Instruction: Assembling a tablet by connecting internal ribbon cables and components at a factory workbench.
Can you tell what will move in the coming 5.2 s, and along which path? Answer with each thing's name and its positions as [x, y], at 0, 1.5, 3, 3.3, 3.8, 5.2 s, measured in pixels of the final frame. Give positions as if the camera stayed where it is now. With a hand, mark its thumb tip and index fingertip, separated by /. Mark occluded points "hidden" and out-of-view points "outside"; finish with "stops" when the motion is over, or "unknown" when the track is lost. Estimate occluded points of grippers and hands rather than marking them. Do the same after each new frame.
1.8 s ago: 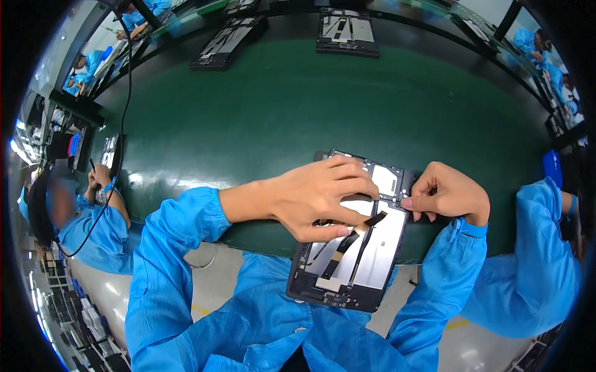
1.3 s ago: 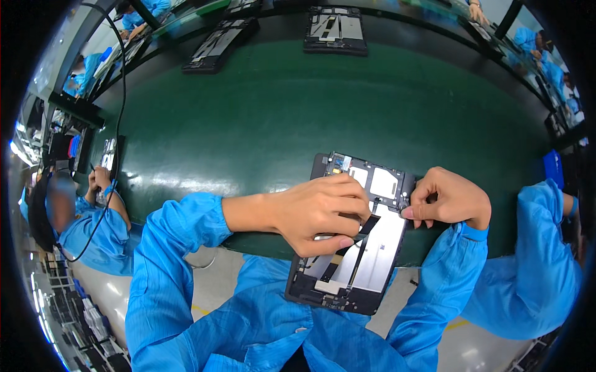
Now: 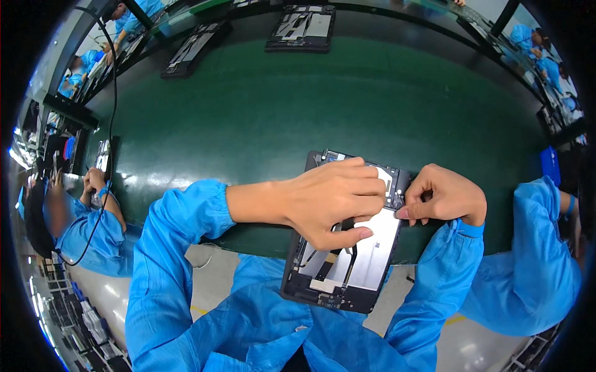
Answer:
open tablet assembly on black tray: [346, 232] [346, 230] [350, 226] [347, 227] [347, 227] [331, 223]
left hand: [357, 232]/[357, 219] [358, 230]/[387, 216] [365, 235]/[396, 219] [366, 242]/[390, 222] [365, 243]/[379, 224] [293, 231]/[308, 223]
right hand: [398, 215]/[413, 221] [387, 177]/[398, 186] [396, 203]/[379, 160] [395, 202]/[377, 162] [393, 204]/[375, 161] [349, 184]/[334, 167]

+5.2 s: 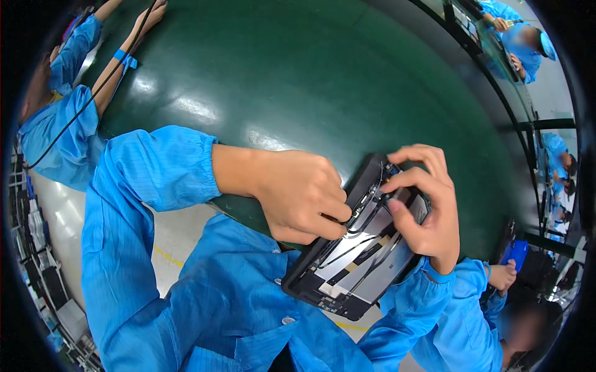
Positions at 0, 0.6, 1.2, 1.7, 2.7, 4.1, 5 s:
left hand: [317, 229]/[338, 228] [321, 237]/[340, 234] [318, 249]/[310, 238] [316, 253]/[317, 244] [320, 258]/[323, 251] [325, 234]/[333, 232] [336, 229]/[344, 216]
right hand: [397, 211]/[395, 190] [372, 229]/[370, 220] [374, 241]/[383, 230] [374, 249]/[389, 235] [382, 231]/[390, 225] [380, 226]/[386, 221] [382, 202]/[392, 195]

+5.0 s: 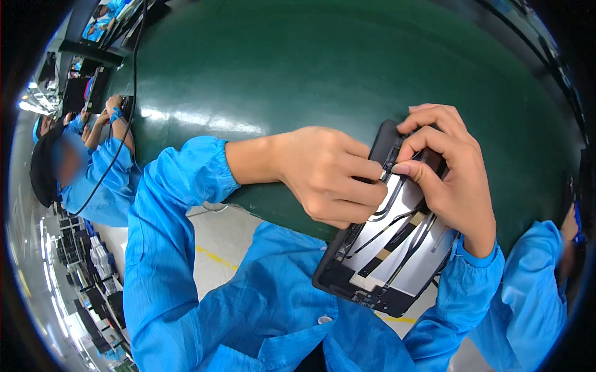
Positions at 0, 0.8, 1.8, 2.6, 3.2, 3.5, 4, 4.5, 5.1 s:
open tablet assembly on black tray: [396, 226] [398, 226] [400, 220] [399, 43] outside outside outside stops
left hand: [357, 208]/[361, 193] [357, 174]/[385, 170] [363, 178]/[388, 173] [387, 130]/[423, 117] [340, 1]/outside [333, 8]/outside [334, 10]/[344, 1] [342, 9]/[351, 6] [340, 6]/[349, 3]
right hand: [401, 169]/[410, 158] [411, 161]/[420, 142] [416, 155]/[419, 140] [477, 121]/[468, 97] [446, 81]/[442, 73] [429, 87]/[425, 82] [427, 91]/[425, 86] [465, 92]/[460, 91] unknown

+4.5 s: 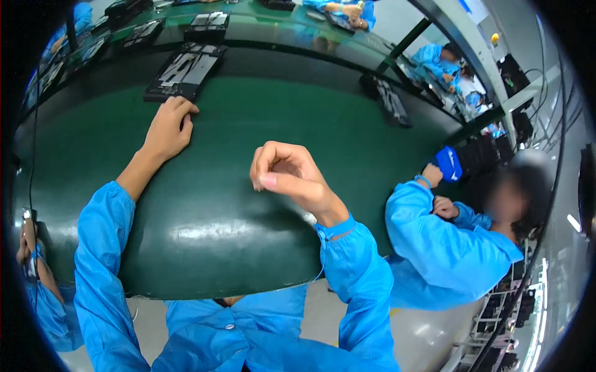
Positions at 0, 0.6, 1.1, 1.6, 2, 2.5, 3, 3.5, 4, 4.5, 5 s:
left hand: [185, 117]/[192, 111] [184, 114]/[190, 108] [198, 115]/[206, 109] [206, 116]/[213, 110] [214, 114]/[221, 108] [225, 115]/[232, 109] [236, 116]/[243, 110] [335, 299]/[341, 294] [331, 324]/[330, 321] [349, 326]/[348, 323] [356, 319]/[352, 318]
right hand: [262, 183]/[262, 180] [487, 320]/[480, 307] [514, 275]/[520, 257] [540, 270]/[548, 246] [536, 263]/[544, 247] [534, 262]/[535, 260] [524, 267]/[523, 272] [520, 227]/[517, 238] [521, 216]/[514, 228] [524, 204]/[518, 209] [522, 202]/[511, 203]

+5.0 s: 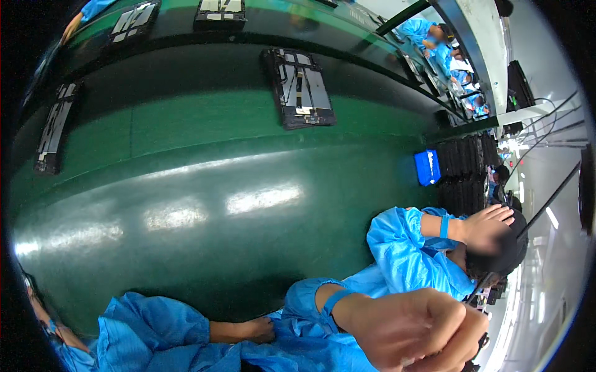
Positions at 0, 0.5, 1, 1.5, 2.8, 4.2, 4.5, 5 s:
open tablet assembly on black tray: [300, 87] [300, 87] [311, 87] [308, 82] [306, 87] [222, 156] [203, 163] [195, 165]
left hand: [270, 340]/[268, 337] [280, 330]/[279, 327] [275, 330]/[274, 327] [271, 330]/[269, 324] [276, 314]/[279, 309] [281, 317]/[289, 314] [278, 321]/[287, 318] [275, 320]/[285, 317]
right hand: outside [359, 127]/[352, 159] [290, 128]/[320, 107] [283, 118]/[307, 100] [303, 110]/[314, 94] [222, 205]/[220, 187] [206, 224]/[202, 211] [205, 221]/[202, 214]

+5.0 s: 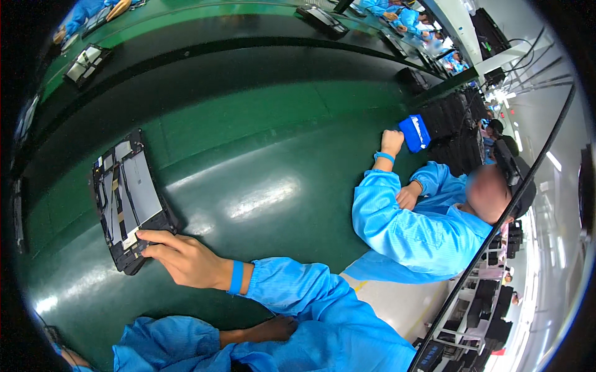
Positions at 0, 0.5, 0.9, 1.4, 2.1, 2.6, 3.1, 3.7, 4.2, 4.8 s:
open tablet assembly on black tray: [130, 202] [130, 201] [129, 203] [126, 203] [128, 205] [128, 208] [128, 214] [127, 213] [139, 215] [181, 277]
left hand: [283, 334]/[293, 328] [284, 335]/[294, 329] [284, 335]/[295, 329] [284, 338]/[296, 332] [285, 338]/[298, 331] [289, 339]/[299, 331] [255, 343]/[260, 339] [84, 199]/[82, 181] [87, 176]/[86, 159] [123, 234]/[127, 223]
right hand: [158, 258]/[150, 252] [159, 255]/[151, 249] [158, 259]/[152, 251] [162, 256]/[151, 252] [166, 264]/[159, 266] [167, 253]/[166, 260] [167, 255]/[163, 259] [177, 227]/[173, 229] [169, 204]/[166, 181] [174, 200]/[170, 181]

